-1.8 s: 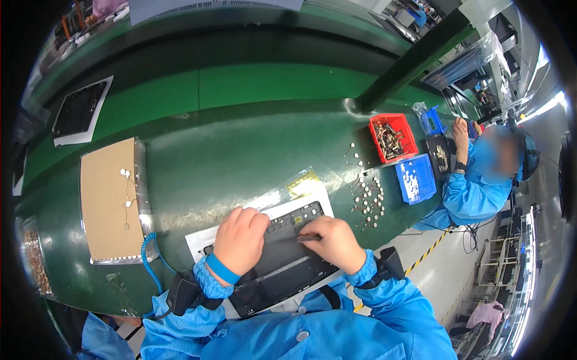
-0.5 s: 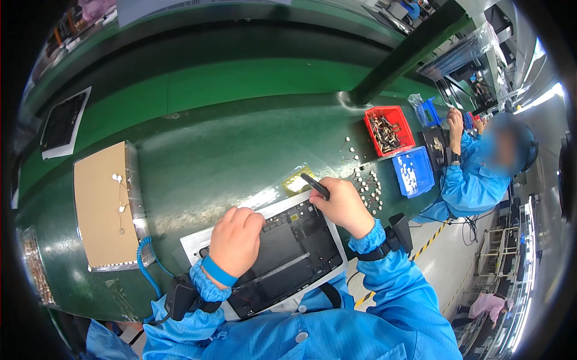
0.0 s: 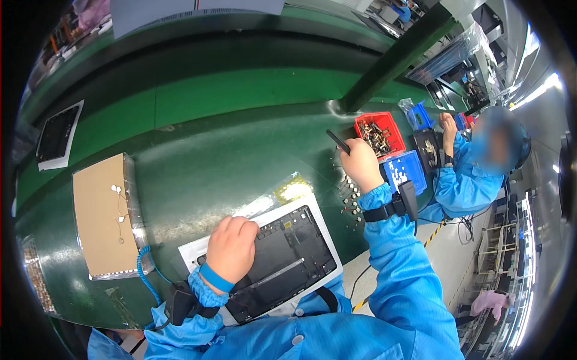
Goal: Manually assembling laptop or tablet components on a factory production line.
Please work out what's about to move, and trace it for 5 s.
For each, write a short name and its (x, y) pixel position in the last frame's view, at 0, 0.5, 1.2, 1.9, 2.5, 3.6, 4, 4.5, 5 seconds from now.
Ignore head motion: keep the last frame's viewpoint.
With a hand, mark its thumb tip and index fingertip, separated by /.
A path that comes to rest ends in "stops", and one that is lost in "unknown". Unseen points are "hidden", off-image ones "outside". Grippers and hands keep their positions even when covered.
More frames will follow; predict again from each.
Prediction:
black tablet housing on white sheet: (275, 263) (269, 266) (268, 270) (280, 271) (297, 271) (184, 78) stops
black tweezers: (339, 142) (364, 153) (313, 274) (322, 224) (325, 232) (352, 244) (359, 241) (361, 237) (359, 248)
left hand: (249, 236)/(253, 233) (251, 236)/(255, 232) (250, 232)/(254, 229) (250, 236)/(255, 227) (250, 243)/(244, 227) (245, 152)/(239, 133) (272, 236)/(270, 204) (123, 229)/(119, 230) (107, 240)/(105, 233)
right hand: (341, 150)/(344, 149) (338, 170)/(340, 169) (312, 281)/(317, 274) (324, 231)/(329, 227) (321, 240)/(323, 238) (339, 239)/(335, 238) (347, 234)/(340, 233) (349, 230)/(342, 230) (342, 240)/(339, 241)

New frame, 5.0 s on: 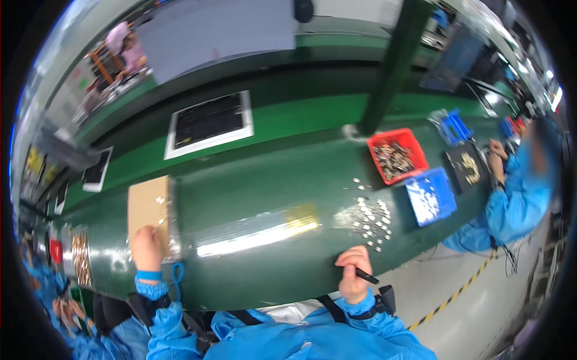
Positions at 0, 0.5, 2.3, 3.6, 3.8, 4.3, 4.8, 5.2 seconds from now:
black tweezers: (362, 274) (376, 233) (362, 193) (441, 204) (440, 217) (392, 234) (391, 242) (392, 262)
small wired coin motor: (161, 221) (323, 232) hidden hidden hidden hidden hidden hidden
small wired coin motor: (159, 200) (159, 200) (159, 200) (159, 200) (159, 200) (159, 200) (162, 197) (235, 214)
left hand: (152, 236)/(151, 230) (310, 240)/(311, 238) (352, 208)/(357, 203) (352, 206)/(360, 199) (332, 191)/(337, 178) (167, 206)/(161, 212) (165, 199)/(161, 202) (227, 220)/(226, 218)
right hand: (344, 263)/(343, 264) (358, 238)/(354, 232) (368, 198)/(374, 196) (440, 211)/(446, 209) (433, 214)/(437, 212) (385, 230)/(386, 229) (385, 237)/(386, 236) (372, 255)/(373, 249)

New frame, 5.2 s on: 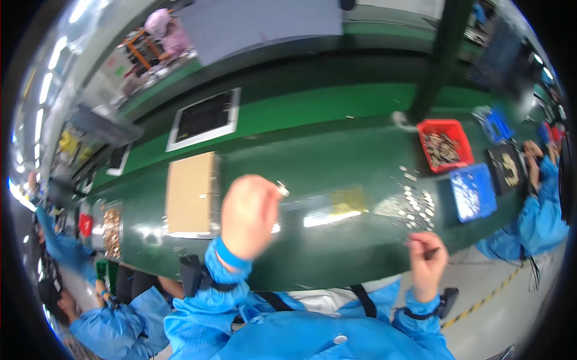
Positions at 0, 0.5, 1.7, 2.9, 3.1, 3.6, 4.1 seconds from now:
black tweezers: (431, 253) (443, 265) (427, 253) (418, 260) (418, 262) (440, 247) (475, 200)
small wired coin motor: (282, 189) (424, 257) (424, 245) stops
left hand: (271, 197)/(271, 194) (413, 263)/(416, 258) (410, 264)/(415, 255) (411, 263)/(415, 254) (411, 263)/(416, 254) (406, 266)/(415, 253) (408, 267)/(420, 250)
right hand: (412, 244)/(414, 237) (423, 261)/(424, 256) (427, 251)/(429, 242) (427, 253)/(430, 247) (426, 254)/(429, 248) (441, 243)/(448, 239) (477, 210)/(478, 201)

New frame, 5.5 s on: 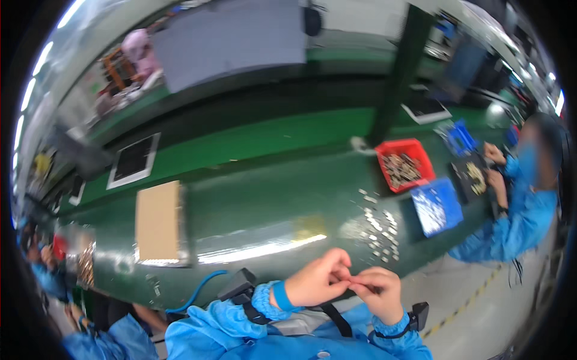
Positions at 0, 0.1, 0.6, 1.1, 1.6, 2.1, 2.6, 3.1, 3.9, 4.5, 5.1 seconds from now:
black tweezers: hidden hidden (414, 264) (410, 271) (397, 274) (402, 265) (454, 216) (358, 269) (341, 258) (343, 260) (342, 266)
tan and white cardboard sheet: (158, 221) (158, 221) (158, 221) (158, 221) (158, 221) (158, 221) (158, 221) (158, 221) (158, 221) (158, 207) (236, 185)
clear plastic tray: hidden hidden hidden hidden hidden hidden hidden (161, 225) (167, 223) (153, 208) (231, 189)
small wired coin motor: (350, 280) (361, 284) (385, 272) (402, 262) (400, 261) (399, 260) hidden hidden hidden hidden hidden
left hand: (345, 286)/(349, 267) (358, 288)/(361, 271) (377, 301)/(387, 284) (380, 303)/(390, 287) (380, 304)/(390, 285) (380, 304)/(390, 283) (387, 297)/(393, 282) (156, 238)/(151, 231) (133, 232)/(135, 232) (128, 208)/(129, 214) (224, 221)/(220, 223)
right hand: (351, 287)/(354, 279) (363, 290)/(365, 284) (404, 264)/(407, 263) (404, 268)/(408, 263) (402, 266)/(404, 262) (409, 261)/(409, 256) (451, 221)/(452, 208) (352, 261)/(349, 257) (335, 253)/(331, 249) (337, 255)/(336, 252) (337, 260)/(336, 257)

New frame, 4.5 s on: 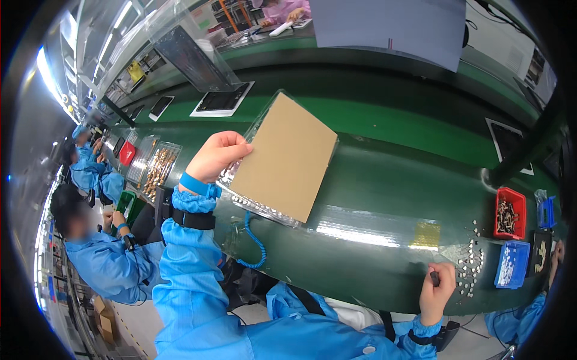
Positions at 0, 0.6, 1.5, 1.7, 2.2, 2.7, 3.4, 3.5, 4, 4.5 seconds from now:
black tweezers: (435, 278) (432, 283) (396, 184) (395, 176) (400, 172) (413, 169) (434, 154) (436, 153) (440, 151) (436, 166)
tan and white cardboard sheet: (284, 157) (380, 168) (358, 197) (361, 198) (366, 199) (374, 185) (387, 157) stops
clear plastic tray: (280, 156) (382, 171) (298, 142) (277, 143) (262, 150) (310, 163) (247, 161) (259, 164) (264, 169) (247, 159)
left hand: (250, 145)/(246, 152) (363, 199)/(360, 201) (272, 161)/(266, 167) (244, 171)/(243, 173) (216, 176)/(221, 177) (276, 202)/(274, 200) (213, 173)/(220, 175) (219, 175)/(225, 178) (227, 181)/(233, 184) (213, 184)/(221, 182)
right hand: (432, 271)/(433, 268) (430, 276)/(432, 272) (390, 200)/(407, 192) (390, 198)/(408, 183) (392, 198)/(411, 181) (399, 192)/(407, 186) (412, 169)/(415, 162) (413, 166)/(416, 159) (415, 164)/(418, 157) (410, 170)/(414, 162)

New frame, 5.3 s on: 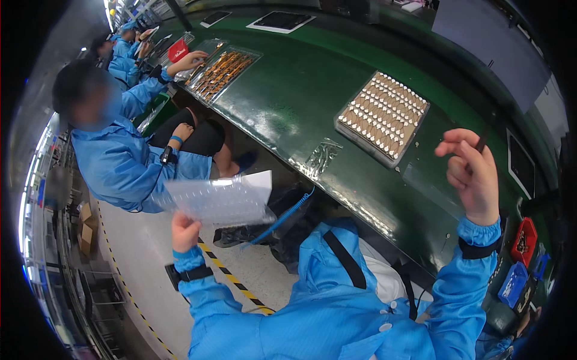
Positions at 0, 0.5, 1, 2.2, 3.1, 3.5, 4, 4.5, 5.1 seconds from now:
black tweezers: (477, 151) (526, 196) (510, 260) (486, 268) (513, 293) (476, 306) (466, 297) (458, 291) (458, 286)
tan and white cardboard sheet: (225, 198) (276, 207) hidden hidden hidden hidden hidden hidden hidden
clear plastic tray: (216, 202) (274, 209) hidden hidden hidden hidden hidden hidden hidden
black tablet housing on white sheet: (521, 164) (521, 164) (521, 164) (521, 164) (521, 164) (521, 164) (521, 164) (505, 141) (496, 126)
small wired coin motor: hidden hidden hidden (469, 253) (480, 277) (484, 279) (466, 277) (454, 272) (455, 271)
left hand: (203, 224)/(197, 210) (257, 223)/(255, 215) (261, 227)/(263, 222) (461, 260)/(462, 258) (475, 282)/(475, 280) (478, 284)/(479, 282) (486, 202)/(487, 198) (470, 133)/(469, 132) (473, 100)/(459, 87)
right hand: (461, 143)/(449, 136) (508, 192)/(499, 181) (498, 252)/(496, 247) (471, 255)/(473, 252) (508, 302)/(512, 300) (478, 289)/(488, 282) (464, 281)/(467, 279) (452, 275)/(457, 273) (453, 274)/(457, 273)

